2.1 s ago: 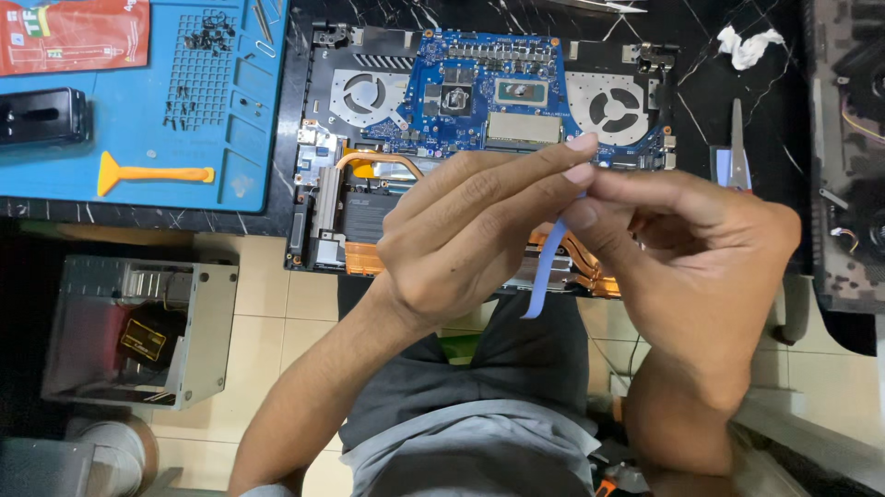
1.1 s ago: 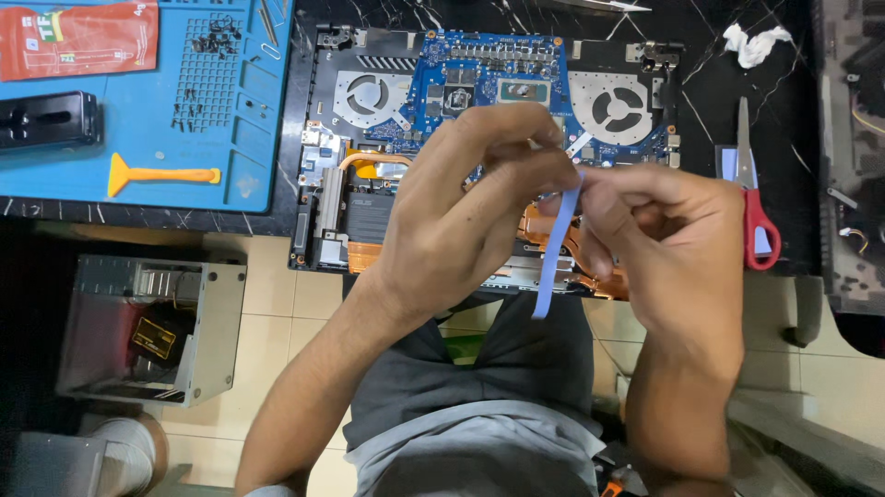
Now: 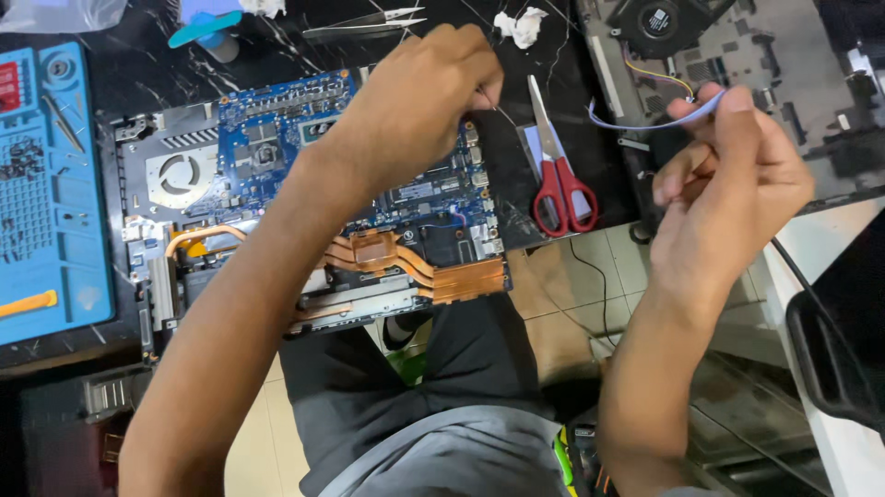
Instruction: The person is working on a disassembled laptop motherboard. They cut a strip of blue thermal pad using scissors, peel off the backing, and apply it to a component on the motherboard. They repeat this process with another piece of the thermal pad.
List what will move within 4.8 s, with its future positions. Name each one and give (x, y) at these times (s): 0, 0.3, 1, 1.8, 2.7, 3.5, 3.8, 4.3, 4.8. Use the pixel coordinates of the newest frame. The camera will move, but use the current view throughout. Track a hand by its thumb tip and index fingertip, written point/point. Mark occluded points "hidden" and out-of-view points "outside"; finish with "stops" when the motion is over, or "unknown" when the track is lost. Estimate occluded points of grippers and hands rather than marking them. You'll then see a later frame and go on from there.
blue thermal pad strip: (655, 126) (690, 135) (472, 192) (326, 228) (347, 211) (375, 195) (382, 199) (404, 203) (436, 209)
clear plastic backing film: (509, 120) (519, 63) (524, 62) stops
left hand: (459, 91)/(482, 107) (451, 74)/(479, 71) (387, 106)/(411, 129) (256, 211)/(295, 198) (301, 190)/(332, 199) (336, 183)/(376, 201) (346, 179)/(380, 193) (377, 167)/(400, 176) (396, 146)/(418, 164)
right hand: (740, 95)/(697, 112) (761, 96)/(710, 108) (492, 135)/(478, 146) (326, 180)/(341, 167) (343, 174)/(351, 186) (382, 169)/(377, 178) (383, 181)/(390, 179) (398, 173)/(407, 175) (447, 161)/(457, 184)

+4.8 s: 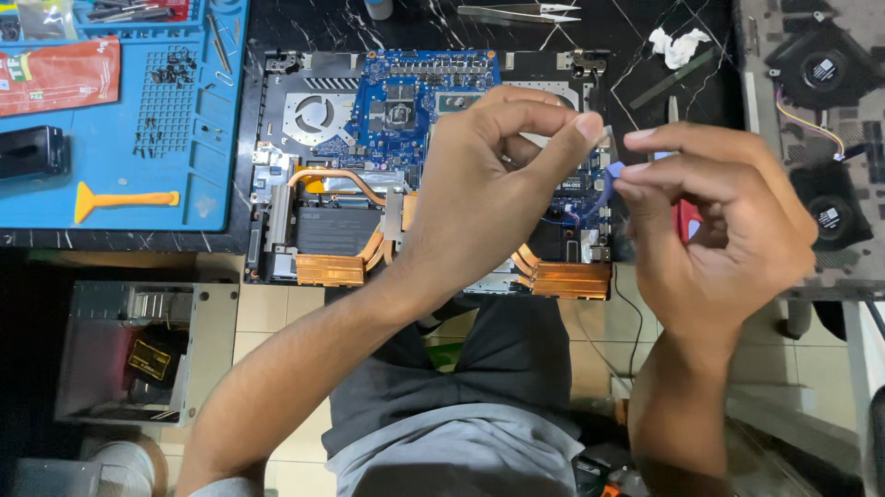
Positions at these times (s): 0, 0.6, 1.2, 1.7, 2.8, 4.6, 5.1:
blue thermal pad strip: (603, 193) (740, 178) (745, 208) (601, 191) (425, 164) (379, 13) (383, 15)
clear plastic backing film: (608, 141) (695, 102) (701, 153) hidden hidden hidden hidden
left hand: (592, 122)/(591, 147) (648, 68)/(638, 85) (668, 66)/(635, 50) (554, 125)/(596, 120) (427, 209)/(425, 193) (375, 50)/(375, 28) (365, 48)/(368, 44)
right hand: (635, 149)/(635, 174) (786, 208)/(784, 221) (783, 237)/(780, 245) (624, 166)/(635, 178) (420, 106)/(440, 102) (456, 20)/(489, 34) (501, 10)/(483, 21)

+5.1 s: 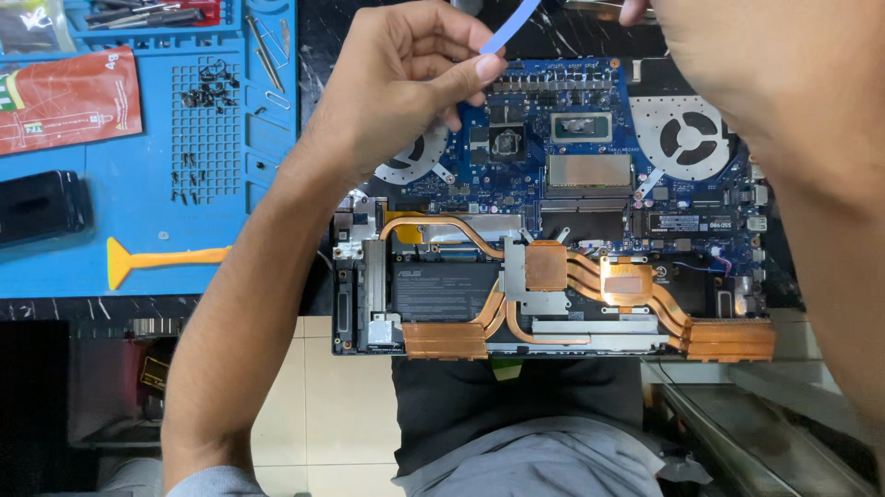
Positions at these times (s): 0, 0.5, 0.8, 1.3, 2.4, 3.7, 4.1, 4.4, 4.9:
blue thermal pad strip: (517, 19) (529, 33) (528, 38) (552, 65) (553, 84) (569, 73) (563, 76) (563, 70) (570, 73)
left hand: (499, 66)/(498, 59) (498, 78)/(500, 77) (487, 59)/(484, 74) (494, 66)/(487, 81) (501, 78)/(493, 80) unknown
right hand: (687, 13)/(639, 22) outside/(624, 48) outside/(608, 60) (607, 21)/(598, 82) (606, 49)/(611, 37) (625, 58)/(642, 54) (620, 63)/(619, 49) (621, 59)/(623, 45) (618, 82)/(634, 37)

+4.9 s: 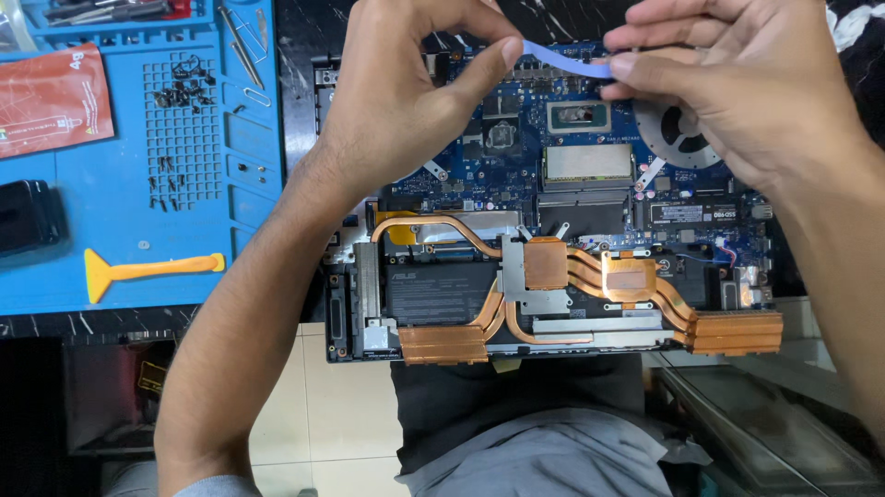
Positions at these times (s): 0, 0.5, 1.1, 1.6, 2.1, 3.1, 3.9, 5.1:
blue thermal pad strip: (566, 64) (570, 56) (571, 56) (560, 64) (558, 66) (557, 70) (561, 70) (510, 74)
left hand: (519, 39)/(508, 49) (529, 40)/(525, 46) (527, 44)/(522, 54) (514, 52)/(504, 60) (515, 54)/(503, 63) (510, 62)/(508, 68) (510, 62)/(506, 69) (515, 34)/(476, 85)
right hand: (616, 71)/(632, 22) (604, 67)/(620, 42) (615, 56)/(628, 40) (606, 63)/(621, 43) (606, 64)/(618, 47) (604, 67)/(624, 38) (612, 62)/(625, 29) (517, 61)/(524, 43)

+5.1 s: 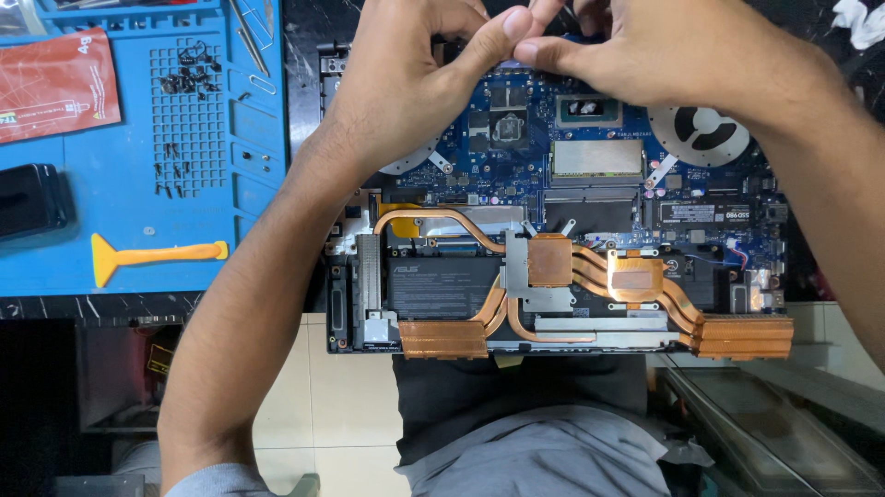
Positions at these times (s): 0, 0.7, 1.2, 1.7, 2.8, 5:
blue thermal pad strip: (517, 64) (516, 63) (547, 62) (556, 62) (547, 62) (521, 63)
left hand: (522, 21)/(482, 74) (526, 31)/(500, 63) (508, 52)/(493, 59) (518, 48)/(506, 58) (513, 43)/(506, 55) (498, 51)/(480, 57)
right hand: (526, 51)/(534, 31) (524, 54)/(525, 41) (532, 33)/(527, 31) (560, 36)/(552, 21) (548, 45)/(544, 37) unknown

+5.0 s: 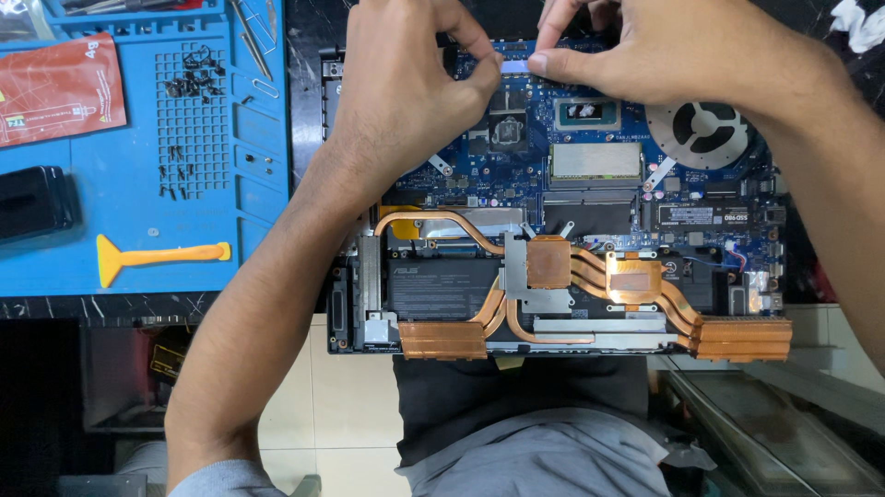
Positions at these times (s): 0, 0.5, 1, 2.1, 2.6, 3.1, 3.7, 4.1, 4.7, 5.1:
blue thermal pad strip: (520, 66) (520, 66) (561, 63) stops
left hand: (497, 55)/(478, 61) (502, 55)/(484, 42) (469, 35)/(509, 27) (465, 61)/(511, 53) (472, 68)/(512, 64) (484, 72)/(546, 46) (483, 75)/(551, 46) (465, 66)/(521, 40) (463, 63)/(517, 33) (512, 41)/(560, 9)

